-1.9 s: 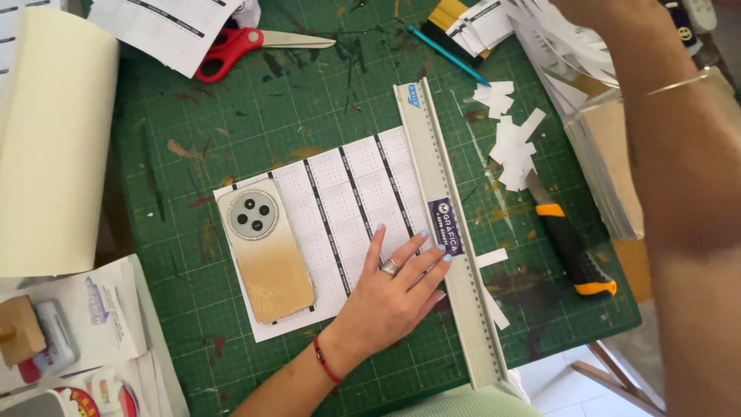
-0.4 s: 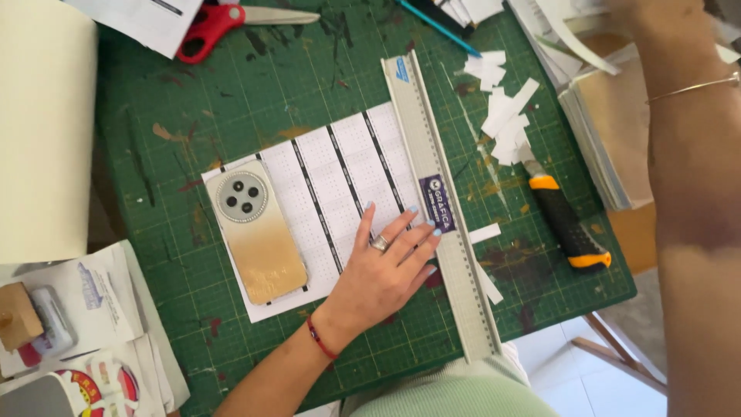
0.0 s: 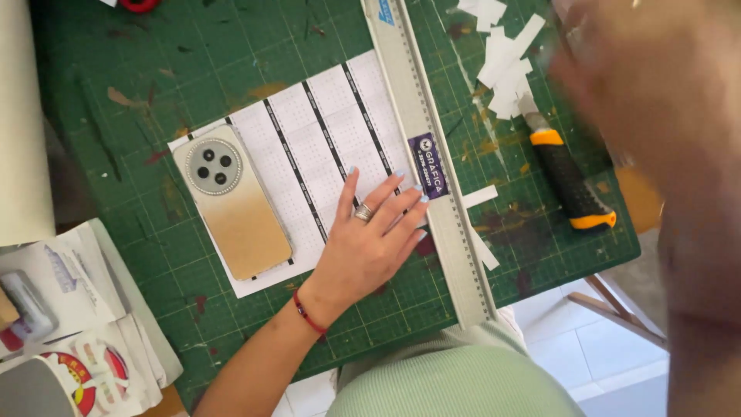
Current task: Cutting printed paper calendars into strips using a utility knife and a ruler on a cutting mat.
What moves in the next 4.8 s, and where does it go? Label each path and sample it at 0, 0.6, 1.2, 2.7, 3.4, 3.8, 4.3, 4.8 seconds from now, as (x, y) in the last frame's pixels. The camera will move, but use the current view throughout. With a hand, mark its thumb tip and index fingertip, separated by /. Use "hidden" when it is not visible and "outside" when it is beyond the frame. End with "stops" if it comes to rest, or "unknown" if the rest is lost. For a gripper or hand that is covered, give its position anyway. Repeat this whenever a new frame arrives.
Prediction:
metal ruler with purple sticker: (430, 168) (429, 170) (430, 171) (373, 168) (366, 168) (366, 168) (367, 169) (395, 124)
left hand: (420, 224)/(422, 209) (378, 212)/(379, 195) (387, 198)/(351, 143) (384, 181)/(340, 125) (372, 173)/(341, 122) (377, 172)/(341, 123) (378, 175)/(339, 125) (383, 257)/(359, 190)
right hand: (584, 30)/(591, 20) (472, 270)/(502, 278) (482, 259)/(504, 278) (429, 260)/(451, 278) (419, 258)/(442, 276) (417, 263)/(440, 279) (418, 262)/(439, 277) (490, 200)/(500, 200)

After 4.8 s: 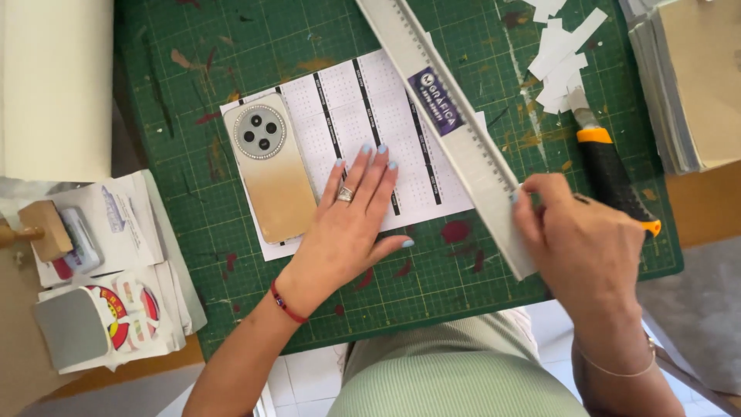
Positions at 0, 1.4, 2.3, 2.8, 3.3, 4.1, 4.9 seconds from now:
metal ruler with purple sticker: (439, 104) (405, 135) (398, 144) stops
left hand: (408, 239)/(394, 168) (395, 228)/(370, 151) (395, 220)/(372, 152) (394, 219)/(372, 150) (396, 220)/(378, 154) (396, 219)/(381, 153) (391, 214)/(380, 152)
right hand: (525, 193)/(535, 194) (471, 267)/(448, 205) (445, 239)/(444, 206) (446, 242)/(443, 210) (446, 242)/(444, 209) (451, 257)/(469, 275) (450, 257)/(469, 274)

